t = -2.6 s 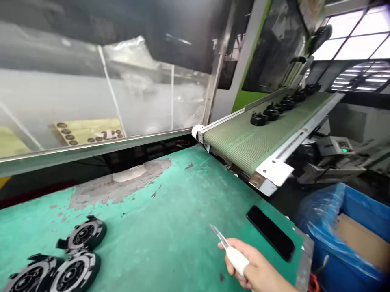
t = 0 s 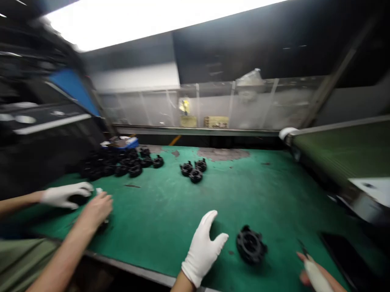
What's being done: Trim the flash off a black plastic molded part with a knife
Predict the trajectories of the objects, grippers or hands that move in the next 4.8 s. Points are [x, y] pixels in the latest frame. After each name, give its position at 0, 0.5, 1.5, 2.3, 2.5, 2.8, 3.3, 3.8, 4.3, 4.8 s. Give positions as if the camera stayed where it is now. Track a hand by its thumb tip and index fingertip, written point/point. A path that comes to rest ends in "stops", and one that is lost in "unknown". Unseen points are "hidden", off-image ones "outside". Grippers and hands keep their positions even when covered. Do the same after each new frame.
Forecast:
round black plastic molded part: [251, 245] [251, 257] [249, 263] [241, 260] [241, 259] [242, 260] [229, 260] stops
white-handled trimming knife: [308, 260] outside [289, 266] [270, 267] [268, 264] [283, 241] [271, 254] [264, 234] [255, 271] [252, 273]
left hand: [221, 236]/[214, 214] [255, 275]/[247, 228] [257, 284]/[245, 235] [241, 278]/[234, 233] [242, 277]/[236, 234] [240, 275]/[236, 234] [219, 248]/[216, 227] [236, 278]/[224, 240] [236, 291]/[219, 232] [244, 283]/[225, 238]
right hand: [250, 212]/[259, 212] outside/[303, 285] [317, 289]/[285, 257] [283, 276]/[264, 262] [283, 272]/[259, 254] [299, 253]/[277, 235] [290, 265]/[267, 247] [282, 244]/[263, 228] [280, 288]/[252, 264] outside/[251, 265]

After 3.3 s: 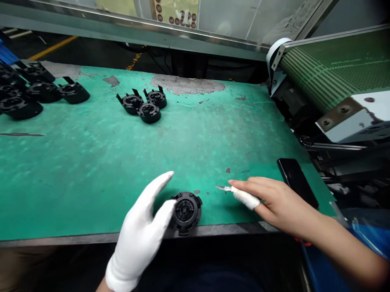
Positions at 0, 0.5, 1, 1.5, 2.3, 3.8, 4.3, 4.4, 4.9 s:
white-handled trimming knife: [233, 190] [228, 172] [215, 208] [212, 210] [212, 210] stops
left hand: [172, 202]/[170, 177] [194, 219]/[181, 188] [193, 235]/[175, 181] [203, 223]/[184, 186] [204, 220]/[185, 187] stops
right hand: [251, 196]/[231, 184] [245, 177]/[228, 166] [238, 217]/[213, 203] [236, 221]/[212, 203] [237, 227]/[212, 204] [234, 224]/[212, 203] [233, 224]/[211, 205] [236, 226]/[212, 205] [238, 227]/[213, 203]

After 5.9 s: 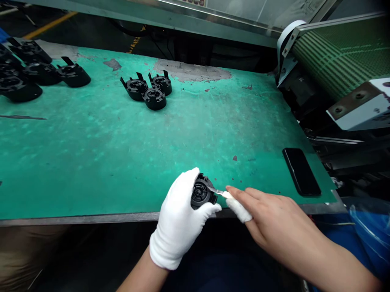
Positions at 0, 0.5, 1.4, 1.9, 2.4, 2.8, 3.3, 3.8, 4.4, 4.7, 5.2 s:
white-handled trimming knife: [226, 195] [217, 192] [216, 192] [218, 195] [217, 201] [219, 192] [222, 189] [220, 192] [217, 192] [215, 187] [230, 183]
left hand: [214, 202]/[196, 171] [219, 214]/[188, 167] [214, 202]/[192, 170] [214, 202]/[192, 170] [219, 204]/[194, 170] [217, 206]/[194, 170] [217, 207]/[195, 171] [215, 205]/[195, 171] [215, 202]/[196, 170] [216, 202]/[192, 169] [213, 203]/[191, 176]
right hand: [247, 207]/[227, 187] [228, 197]/[214, 192] [237, 198]/[217, 190] [236, 205]/[222, 206] [235, 212]/[225, 215] [236, 203]/[229, 209] [245, 200]/[233, 203] [236, 197]/[234, 204] [233, 197]/[216, 190] [226, 194]/[214, 188] [237, 194]/[223, 181]

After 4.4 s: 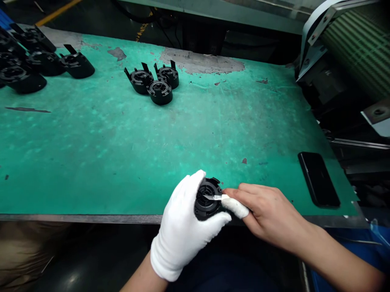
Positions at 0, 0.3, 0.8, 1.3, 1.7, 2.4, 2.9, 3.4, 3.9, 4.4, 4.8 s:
white-handled trimming knife: [224, 198] [222, 193] [239, 190] [228, 191] [227, 189] [228, 209] [224, 170] [233, 190] [234, 197] [236, 199] [231, 210]
left hand: [222, 211]/[203, 175] [223, 210]/[199, 173] [220, 211]/[197, 182] [217, 207]/[193, 176] [218, 209]/[194, 178] [223, 213]/[198, 180] [217, 244]/[192, 208] [221, 207]/[200, 170] [224, 210]/[203, 172] [226, 212]/[201, 173] [229, 212]/[206, 176]
right hand: [242, 206]/[223, 196] [235, 202]/[221, 194] [247, 203]/[232, 187] [245, 197]/[224, 189] [243, 194]/[224, 190] [250, 225]/[223, 204] [236, 189]/[223, 174] [257, 204]/[230, 185] [259, 213]/[231, 193] [259, 220]/[232, 197] [259, 233]/[228, 206]

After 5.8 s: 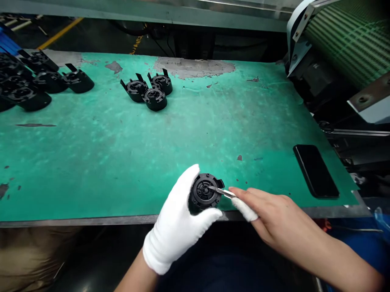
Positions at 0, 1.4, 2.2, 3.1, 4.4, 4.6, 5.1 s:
round black plastic molded part: [205, 192] [204, 193] [206, 193] [202, 182] [205, 190] stops
white-handled trimming knife: [229, 194] [227, 192] [233, 204] [228, 189] [229, 206] [227, 205] [224, 201]
left hand: [216, 206]/[195, 167] [220, 206]/[197, 176] [227, 203]/[199, 180] [210, 204]/[205, 165] [223, 205]/[198, 173] [222, 203]/[200, 173] [224, 204]/[202, 174]
right hand: [249, 209]/[228, 192] [247, 200]/[228, 186] [256, 213]/[236, 198] [247, 190]/[227, 185] [248, 220]/[222, 206] [247, 219]/[222, 206] [242, 213]/[220, 202]

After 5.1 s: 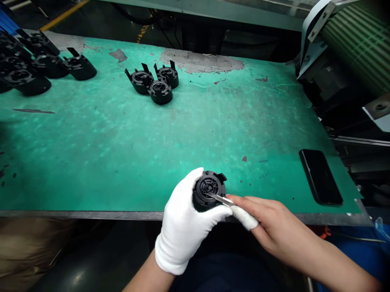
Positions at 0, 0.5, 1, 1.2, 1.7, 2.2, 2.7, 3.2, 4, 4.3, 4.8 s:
round black plastic molded part: [209, 190] [210, 190] [199, 188] [199, 191] [200, 190] [203, 189] [204, 192] [198, 193] [200, 193] [200, 193] [192, 193]
white-handled trimming knife: [228, 202] [229, 205] [237, 193] [229, 191] [225, 187] [221, 185] [228, 187] [223, 202] [220, 199] [219, 201] [206, 227]
left hand: [228, 205]/[208, 173] [226, 207]/[203, 172] [213, 202]/[186, 162] [208, 200]/[195, 164] [206, 200]/[195, 165] [210, 196]/[195, 166] [209, 199]/[195, 167] [209, 203]/[193, 165] [207, 206]/[198, 166] [207, 208]/[201, 168] [206, 199]/[180, 175]
right hand: [245, 215]/[223, 202] [252, 220]/[223, 206] [255, 199]/[234, 188] [242, 195]/[225, 187] [246, 191]/[224, 181] [241, 194]/[222, 180] [245, 198]/[226, 188] [246, 214]/[218, 201] [246, 210]/[217, 201] [237, 205]/[221, 211] [205, 244]/[206, 249]

